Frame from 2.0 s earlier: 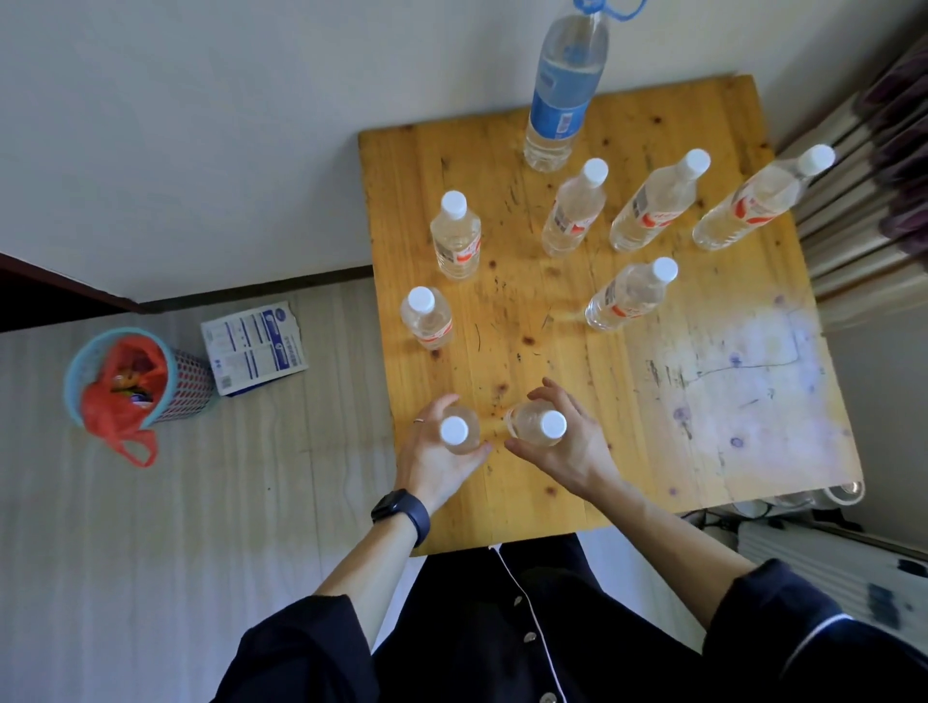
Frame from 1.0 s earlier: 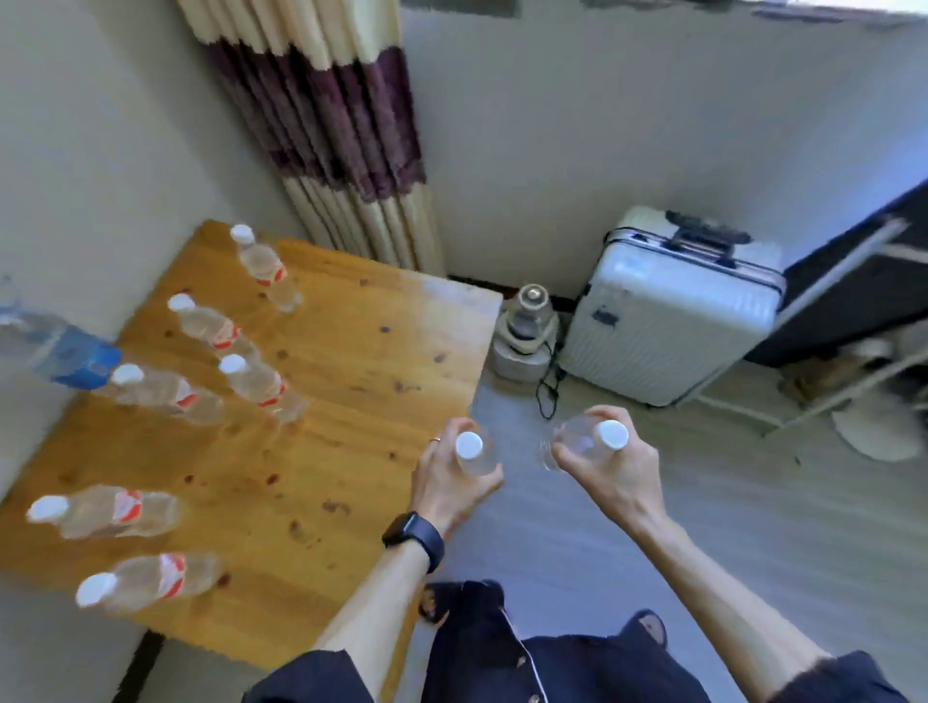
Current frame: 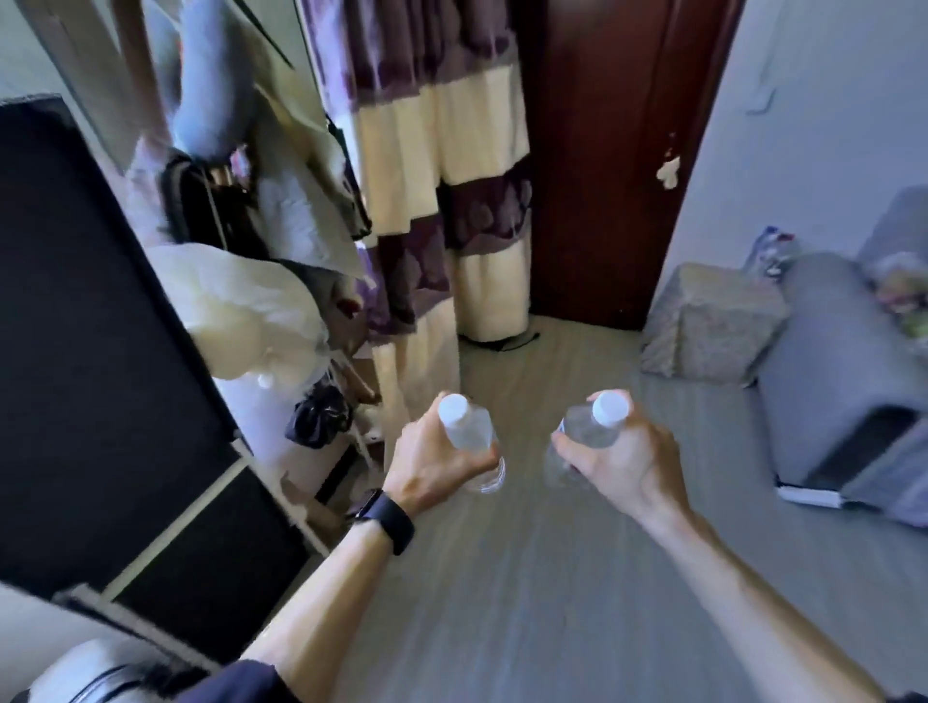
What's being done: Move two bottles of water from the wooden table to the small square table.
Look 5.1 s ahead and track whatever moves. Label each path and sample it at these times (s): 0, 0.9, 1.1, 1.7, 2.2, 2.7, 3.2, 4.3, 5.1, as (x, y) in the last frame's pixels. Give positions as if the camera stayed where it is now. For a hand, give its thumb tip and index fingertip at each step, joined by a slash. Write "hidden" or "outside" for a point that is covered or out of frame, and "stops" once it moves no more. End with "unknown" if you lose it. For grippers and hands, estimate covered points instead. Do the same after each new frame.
small white-capped water bottle: (473, 441) (700, 240) (712, 225) (737, 228) (770, 226) (779, 225) (773, 237) (763, 260) (768, 254)
small white-capped water bottle: (586, 436) (822, 245) (835, 224) (815, 229) (827, 232) (823, 223) (809, 230) (790, 264) (786, 255)
left hand: (497, 448)/(466, 422) (715, 245)/(703, 232) (725, 229)/(716, 217) (752, 230)/(735, 228) (785, 228)/(768, 229) (790, 230)/(775, 228) (782, 241)/(768, 239) (772, 266)/(755, 260) (775, 259)/(761, 255)
right hand: (553, 434)/(592, 408) (807, 226)/(830, 245) (821, 206)/(840, 223) (803, 218)/(821, 231) (819, 222)/(831, 230) (814, 218)/(828, 218) (800, 225)/(812, 227) (780, 258)/(792, 263) (779, 249)/(785, 256)

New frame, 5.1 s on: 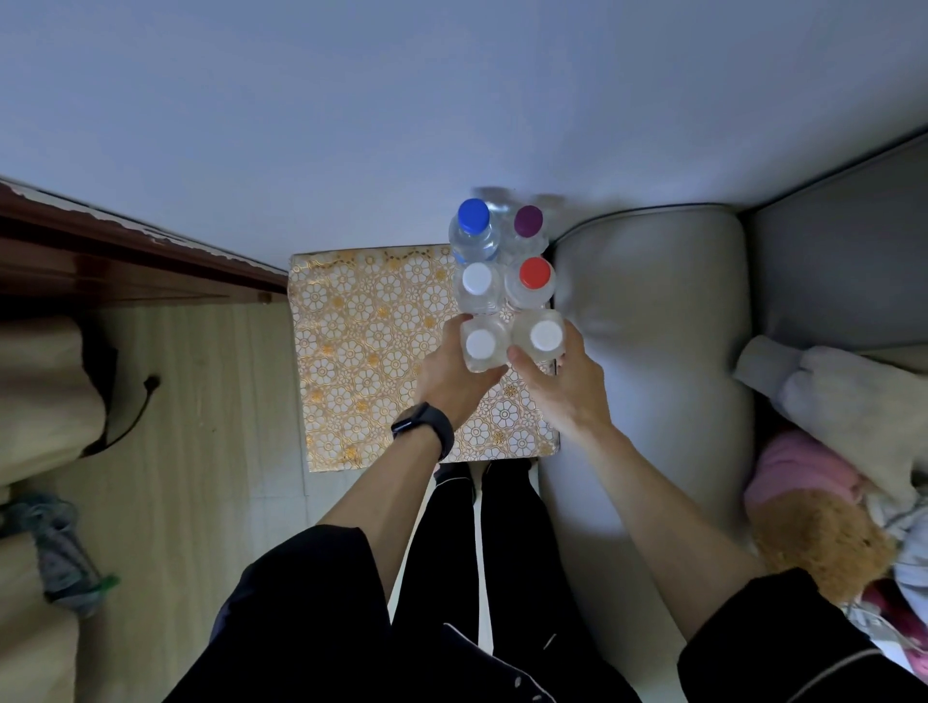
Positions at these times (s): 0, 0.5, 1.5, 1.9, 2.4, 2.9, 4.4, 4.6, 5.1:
left hand: (506, 359)/(470, 320) (498, 360)/(462, 323) (456, 405)/(426, 355) (289, 522)/(272, 461) outside outside unknown
right hand: (509, 348)/(542, 315) (510, 350)/(543, 311) (526, 434)/(559, 373) (429, 571)/(433, 501) (141, 701)/(143, 635) outside unknown

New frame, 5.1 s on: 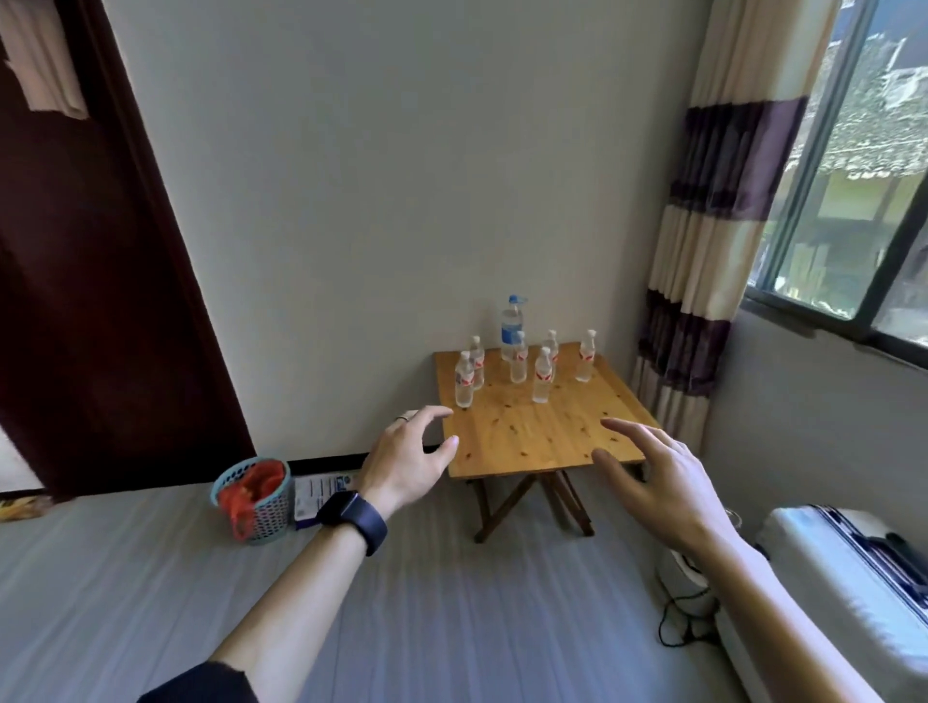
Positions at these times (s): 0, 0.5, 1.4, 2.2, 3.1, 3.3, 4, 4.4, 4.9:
small white-capped water bottle: (464, 381) (464, 381) (464, 381) (465, 378) (491, 405) (490, 409) (493, 403) (529, 360) (654, 404)
small white-capped water bottle: (542, 375) (542, 375) (542, 375) (540, 374) (512, 395) (512, 395) (517, 395) (571, 370) (701, 426)
left hand: (454, 439)/(451, 413) (475, 378)/(471, 368) (481, 342)/(476, 338) (474, 359)/(473, 352) (500, 381)/(494, 374) (502, 387)/(493, 375) (499, 386)/(496, 376) (536, 345)/(535, 336) (655, 387)/(664, 378)
right hand: (596, 452)/(599, 419) (559, 369)/(563, 358) (538, 342)/(542, 337) (535, 358)/(544, 360) (506, 380)/(515, 377) (503, 379)/(515, 376) (507, 380)/(519, 380) (561, 352)/(574, 354) (685, 393)/(712, 408)

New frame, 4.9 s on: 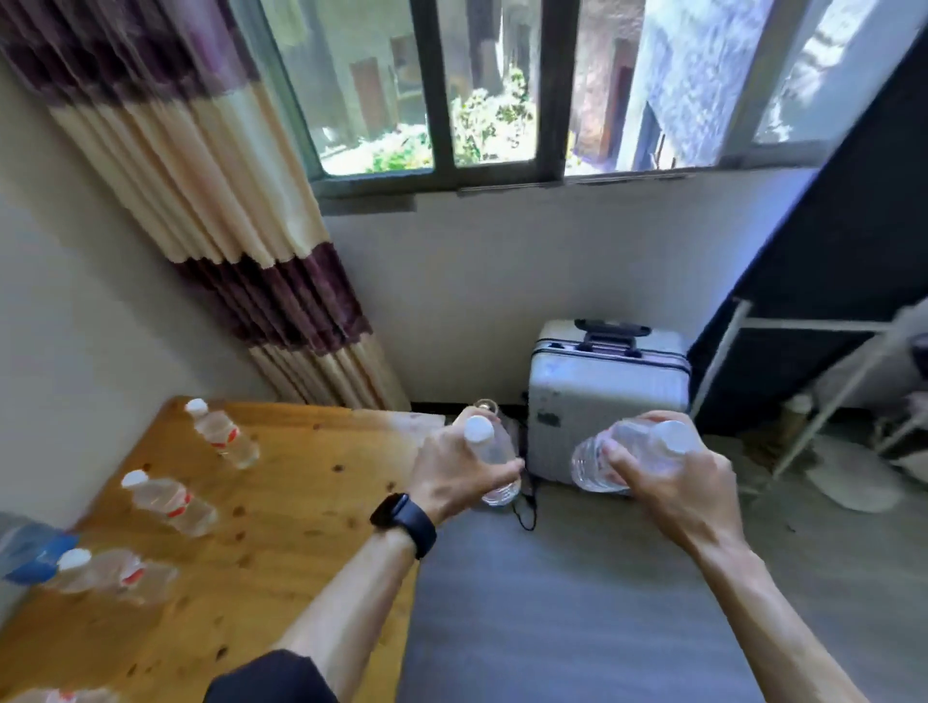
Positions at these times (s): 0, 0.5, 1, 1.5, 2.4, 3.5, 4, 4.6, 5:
small white-capped water bottle: (492, 458) outside outside hidden hidden hidden hidden hidden hidden
small white-capped water bottle: (629, 454) outside outside hidden hidden hidden hidden hidden hidden
left hand: (523, 463)/(498, 428) outside outside unknown
right hand: (606, 447)/(640, 428) outside outside unknown

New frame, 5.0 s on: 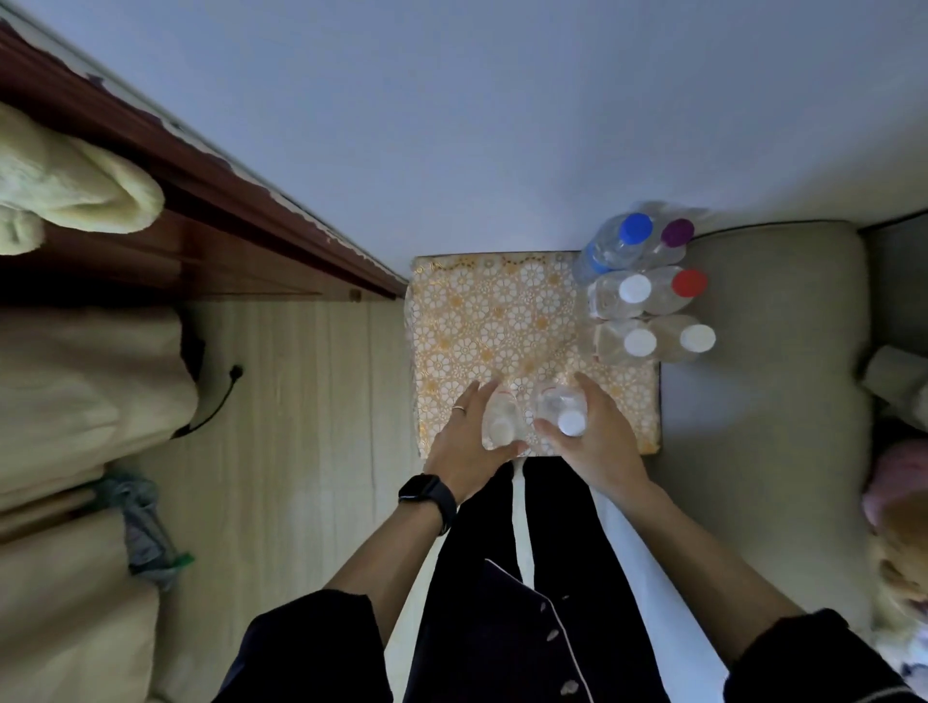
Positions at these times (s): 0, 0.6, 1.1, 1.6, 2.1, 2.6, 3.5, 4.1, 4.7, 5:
small white-capped water bottle: (502, 420) (519, 344) (523, 243) (531, 243) (550, 263) (550, 263) hidden hidden hidden hidden
small white-capped water bottle: (560, 410) (560, 345) (563, 246) (573, 239) (615, 265) (615, 265) hidden hidden hidden hidden
left hand: (528, 442)/(495, 379) (528, 354)/(513, 327) (536, 254)/(526, 227) (545, 270)/(523, 226) (510, 120)/(484, 89) (229, 67)/outside unknown
right hand: (535, 424)/(569, 379) (558, 351)/(573, 332) (579, 247)/(585, 215) (575, 251)/(586, 209) outside unknown

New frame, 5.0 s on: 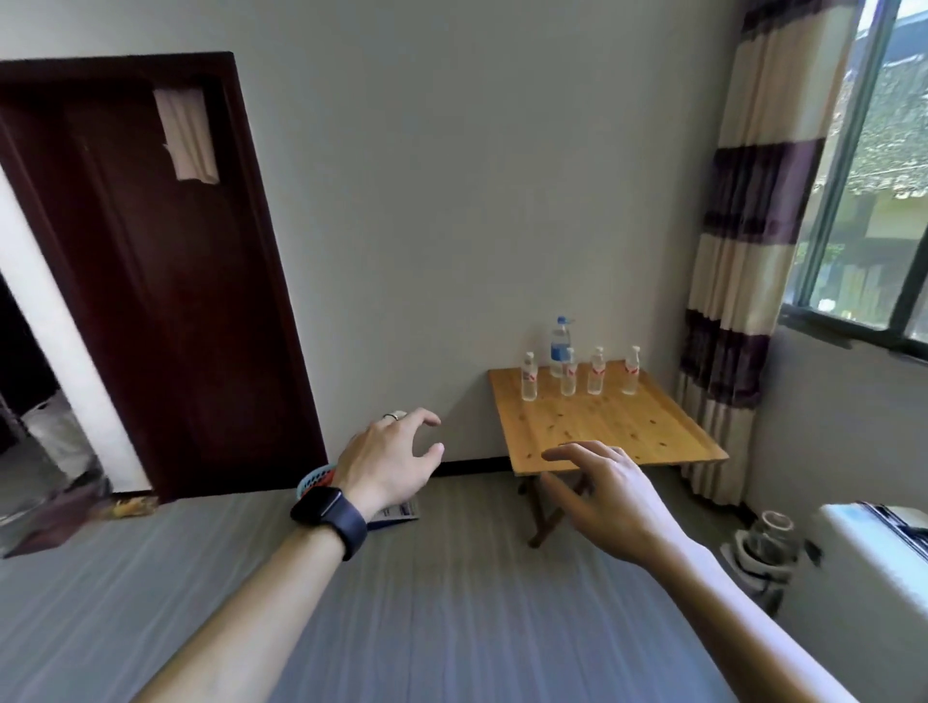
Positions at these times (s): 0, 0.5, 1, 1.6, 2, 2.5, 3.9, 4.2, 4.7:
small white-capped water bottle: (568, 373) (568, 373) (568, 373) (568, 373) (568, 373) (569, 372) (534, 385) stops
left hand: (441, 442)/(439, 422) (433, 340)/(437, 328) (458, 322)/(461, 315) (483, 323)/(486, 320) (511, 341)/(516, 339) (531, 362)/(538, 361) (521, 357)/(529, 354) stops
right hand: (544, 473)/(542, 453) (498, 338)/(502, 325) (508, 317)/(513, 308) (526, 328)/(533, 324) (543, 345)/(558, 347) (558, 352)/(578, 353) (531, 358)/(541, 367) (526, 354)/(539, 367) (523, 361)/(533, 363)

